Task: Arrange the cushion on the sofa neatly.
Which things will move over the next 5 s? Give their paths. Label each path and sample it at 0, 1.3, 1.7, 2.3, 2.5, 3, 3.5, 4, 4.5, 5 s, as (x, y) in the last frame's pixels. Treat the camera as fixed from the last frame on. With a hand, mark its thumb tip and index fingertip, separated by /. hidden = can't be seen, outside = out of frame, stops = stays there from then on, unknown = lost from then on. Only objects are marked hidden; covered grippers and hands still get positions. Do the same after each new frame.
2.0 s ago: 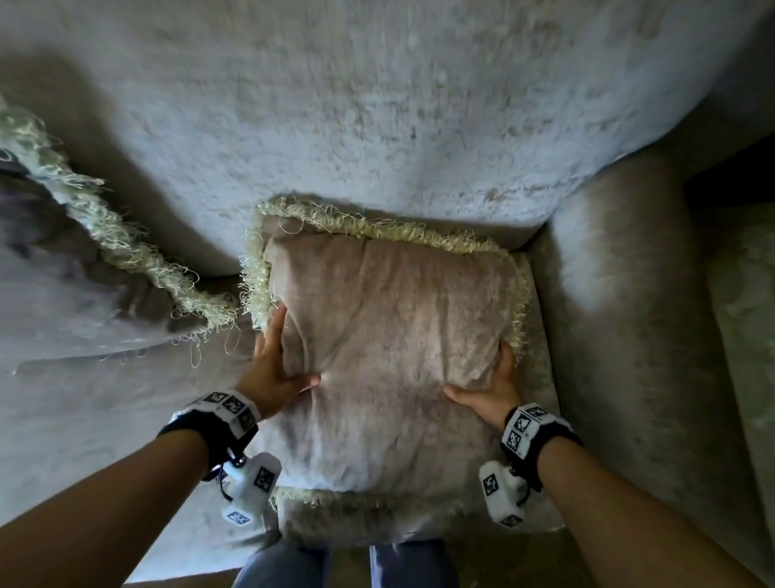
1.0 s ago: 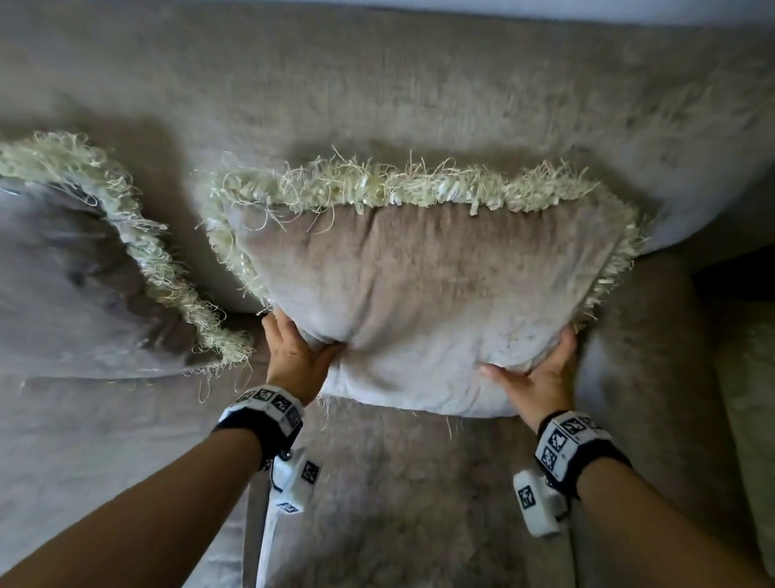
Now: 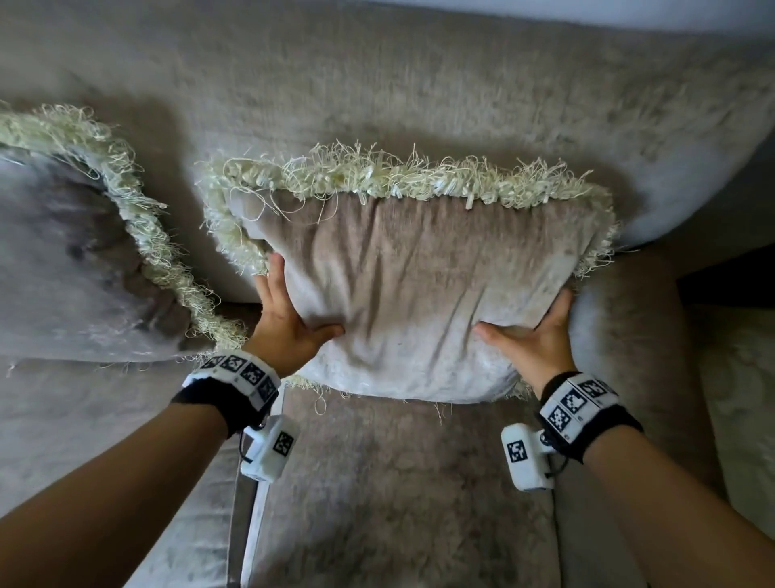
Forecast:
beige fringed velvet cushion: (412, 285) (429, 294) (435, 280) (451, 277) (450, 253) (427, 274) (422, 275) (440, 259) (434, 263) (431, 260)
left hand: (342, 330)/(273, 255) (315, 382)/(271, 325) (340, 358)/(298, 302) (337, 338)/(332, 303) (327, 313)/(321, 253) (331, 298)/(327, 237) (359, 319)/(345, 223) (349, 314)/(346, 226) (354, 303)/(344, 224) (354, 308)/(343, 209)
right hand: (473, 327)/(547, 279) (411, 346)/(406, 275) (402, 318)/(409, 228) (444, 317)/(482, 242) (494, 312)/(559, 221) (478, 319)/(532, 237) (482, 326)/(531, 241) (507, 319)/(550, 258) (498, 312)/(539, 261) (500, 321)/(554, 238)

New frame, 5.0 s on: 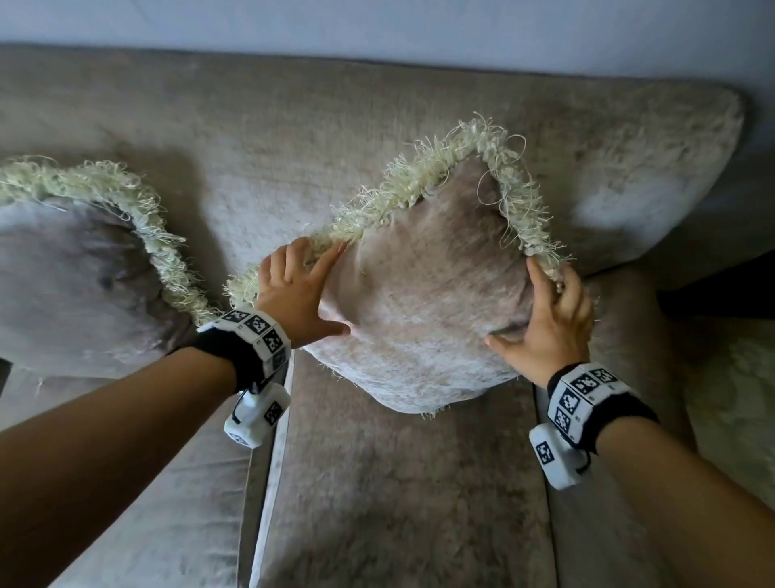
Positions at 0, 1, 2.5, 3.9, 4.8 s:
beige fringed velvet cushion: (424, 281) (408, 315) stops
beige fringed velvet cushion: (79, 273) (79, 273) (47, 279) (57, 279) (25, 241)
left hand: (351, 329)/(341, 241) (278, 321)/(283, 277) outside outside outside
right hand: (486, 339)/(531, 263) (417, 302)/(411, 270) outside (92, 302)/(124, 239) (23, 258)/(37, 202)

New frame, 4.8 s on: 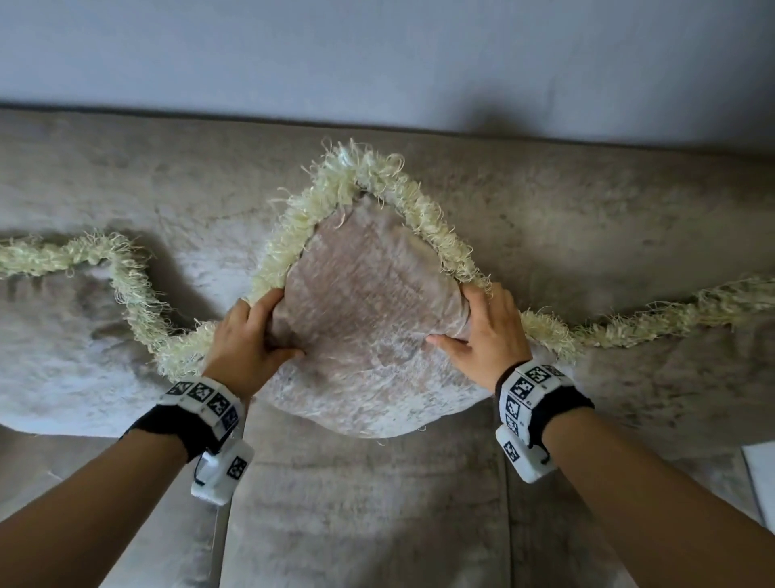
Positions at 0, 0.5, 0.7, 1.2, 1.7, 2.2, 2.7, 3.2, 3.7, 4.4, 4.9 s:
beige fringed velvet cushion: (366, 309) (371, 321) (374, 324) (378, 344) stops
beige fringed velvet cushion: (70, 342) (70, 342) (70, 342) (70, 342) (70, 342) (70, 342) (70, 342) (70, 342) (67, 338) outside (5, 298)
left hand: (304, 358)/(277, 294) (312, 364)/(284, 286) (299, 367)/(278, 287) (266, 444)/(267, 383) (77, 501)/(70, 439) outside outside outside outside outside outside
right hand: (432, 342)/(462, 294) (426, 347)/(469, 290) (439, 357)/(478, 290) (461, 408)/(454, 360) (355, 423)/(357, 379) (80, 451)/(107, 406) outside outside outside outside outside/(71, 292)

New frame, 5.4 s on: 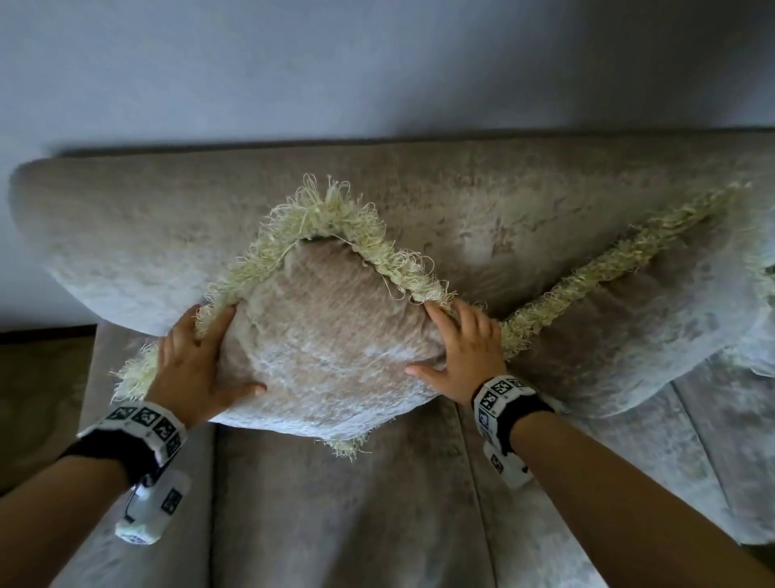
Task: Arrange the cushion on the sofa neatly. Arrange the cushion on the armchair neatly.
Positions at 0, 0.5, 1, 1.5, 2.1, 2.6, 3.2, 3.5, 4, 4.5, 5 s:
beige fringed velvet cushion: (325, 333) (320, 343) (337, 332) (326, 333) (325, 336) (348, 344) (348, 344) (348, 344) (348, 344) hidden hidden
left hand: (270, 389)/(233, 301) (257, 412)/(241, 322) (268, 400)/(257, 307) (258, 401)/(241, 311) (244, 398)/(230, 318) (224, 361)/(224, 308) (102, 407)/(75, 342) outside unknown
right hand: (407, 365)/(431, 302) (396, 389)/(418, 323) (412, 374)/(442, 305) (399, 377)/(429, 309) (394, 367)/(422, 298) (453, 338)/(453, 312) (474, 319)/(456, 298) (157, 475)/(147, 420) unknown

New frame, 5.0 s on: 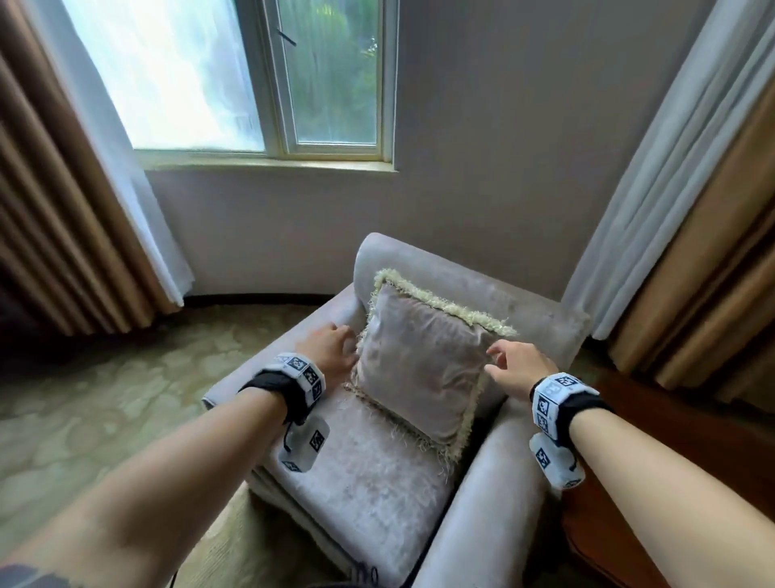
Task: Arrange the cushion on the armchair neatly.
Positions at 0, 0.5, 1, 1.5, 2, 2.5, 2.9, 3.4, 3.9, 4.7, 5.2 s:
grey fringed velvet cushion: (421, 361) (421, 361) (421, 361) (417, 354) (416, 360) (432, 318) (422, 327) (419, 323) (421, 322) (427, 326) (423, 321)
left hand: (360, 355)/(354, 340) (340, 316)/(337, 308) (361, 315)/(360, 312) (376, 344)/(372, 326) (380, 353)/(377, 334) (388, 308)/(403, 280) (385, 316)/(402, 288) (380, 319)/(391, 288) (382, 318)/(398, 291) (379, 318)/(402, 292) (373, 308)/(394, 290)
right hand: (488, 365)/(485, 356) (426, 319)/(431, 309) (421, 314)/(431, 302) (410, 333)/(426, 315) (412, 341)/(431, 329) (436, 318)/(469, 313) (427, 333)/(460, 333) (422, 339)/(454, 322) (421, 339)/(455, 314) (431, 347)/(463, 321) (431, 341)/(454, 317)

